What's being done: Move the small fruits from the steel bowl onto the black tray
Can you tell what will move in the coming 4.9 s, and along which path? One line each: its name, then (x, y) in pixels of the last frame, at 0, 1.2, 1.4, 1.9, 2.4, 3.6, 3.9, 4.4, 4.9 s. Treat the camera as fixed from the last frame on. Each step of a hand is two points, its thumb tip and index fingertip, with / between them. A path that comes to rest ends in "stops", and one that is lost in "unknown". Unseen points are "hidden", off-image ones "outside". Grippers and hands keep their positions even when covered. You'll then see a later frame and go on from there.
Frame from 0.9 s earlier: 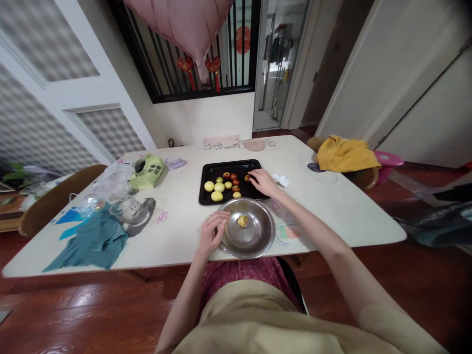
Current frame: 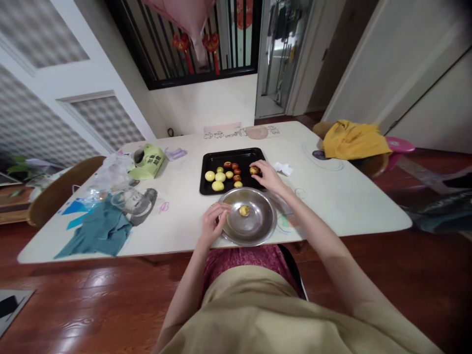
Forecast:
small red-yellow fruit: (254, 170) (254, 211) stops
small yellow-orange fruit: (238, 185) (238, 185) (238, 185) (238, 185) (238, 185) (232, 189) (236, 208) (237, 215) (236, 213)
left hand: (227, 212)/(233, 215) (228, 212)/(234, 216) (228, 212)/(233, 216) (228, 212)/(233, 216) (228, 184)/(234, 182) (236, 194)/(237, 185) (237, 213)/(242, 205) (236, 216)/(236, 215) (233, 209)/(234, 213)
right hand: (253, 176)/(248, 169) (256, 216)/(249, 210) (255, 216)/(249, 210) (264, 208)/(260, 204) (276, 204)/(267, 204) stops

